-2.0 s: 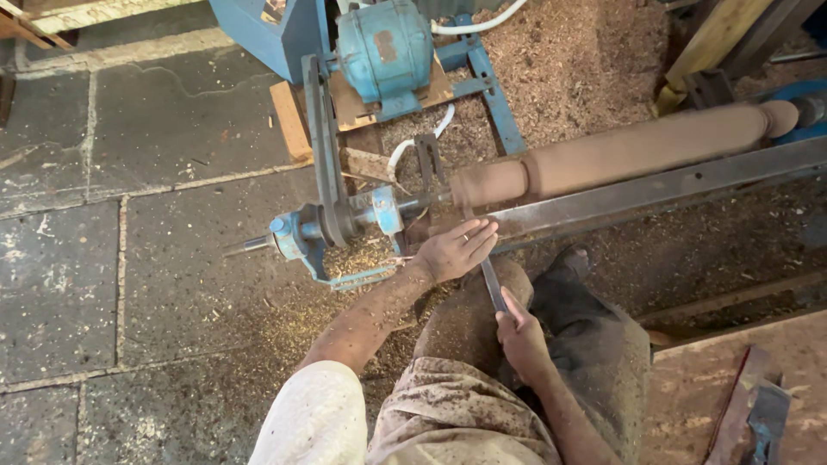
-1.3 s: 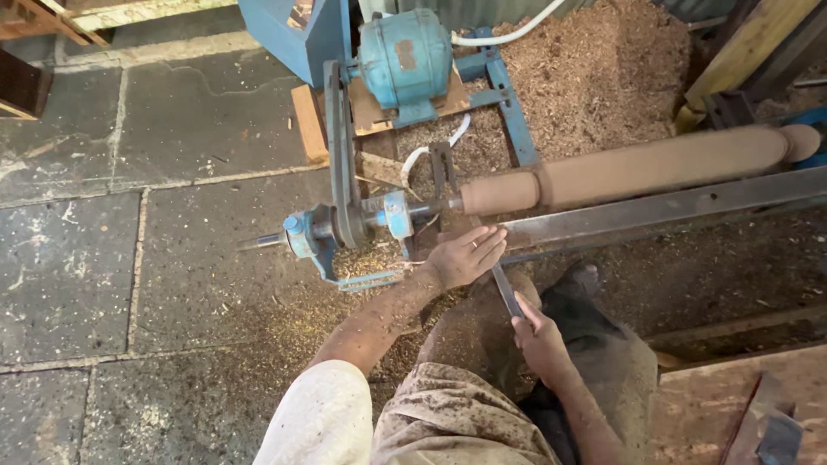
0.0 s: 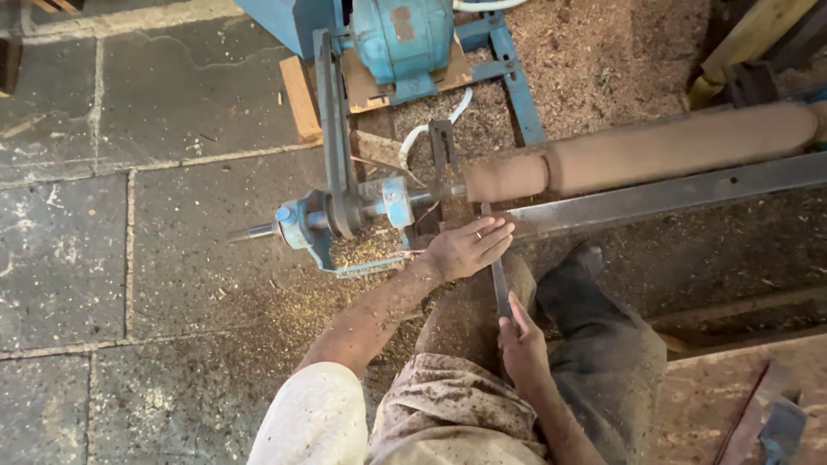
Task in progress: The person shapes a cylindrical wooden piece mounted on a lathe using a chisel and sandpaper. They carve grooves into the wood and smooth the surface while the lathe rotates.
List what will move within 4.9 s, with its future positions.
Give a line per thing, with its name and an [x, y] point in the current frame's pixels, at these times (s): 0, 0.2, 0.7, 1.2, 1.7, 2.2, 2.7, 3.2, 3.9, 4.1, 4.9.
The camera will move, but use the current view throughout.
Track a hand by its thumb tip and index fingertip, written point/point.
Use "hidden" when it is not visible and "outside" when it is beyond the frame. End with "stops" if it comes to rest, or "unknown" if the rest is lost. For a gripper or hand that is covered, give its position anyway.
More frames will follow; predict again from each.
long flat metal chisel: [501, 288] [503, 286] [504, 285] [508, 282] [513, 280] [515, 276] [511, 279] [505, 282] [513, 278] [503, 284] [501, 309]
left hand: [490, 255]/[509, 236] [490, 254]/[508, 234] [491, 251]/[507, 232] [492, 249]/[507, 229] [491, 247]/[505, 226] [491, 248]/[503, 227] [492, 246]/[504, 230] [488, 251]/[502, 231] [490, 249]/[504, 231] [487, 255]/[504, 234] [501, 333]/[504, 299]
right hand: [502, 321]/[509, 294] [504, 317]/[509, 291] [507, 317]/[511, 290] [514, 313]/[516, 285] [520, 310]/[518, 282] [526, 305]/[524, 276] [522, 310]/[518, 283] [512, 311]/[511, 284] [521, 309]/[519, 280] [507, 315]/[510, 288] [509, 326]/[510, 294]

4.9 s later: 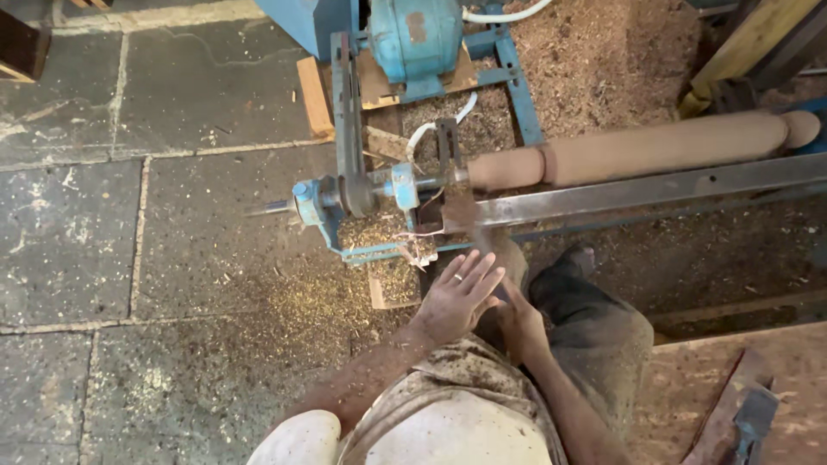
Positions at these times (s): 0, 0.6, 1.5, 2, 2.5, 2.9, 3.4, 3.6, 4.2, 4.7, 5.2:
long flat metal chisel: [496, 287] [571, 273] [503, 268] [506, 269] [500, 269] [505, 265] [506, 263] [508, 265] [516, 265] stops
left hand: [496, 304]/[499, 272] [569, 293]/[569, 275] [492, 234]/[504, 218] [491, 234]/[503, 217] [490, 234]/[504, 218] [491, 231]/[502, 214] [491, 233]/[504, 215] [492, 233]/[506, 217] [501, 234]/[517, 215] stops
right hand: [503, 308]/[505, 278] [555, 322]/[565, 308] [507, 302]/[508, 278] [508, 301]/[512, 276] [499, 301]/[505, 278] [508, 297]/[512, 271] [509, 298]/[513, 272] [511, 299]/[515, 272] [518, 299]/[522, 273] stops

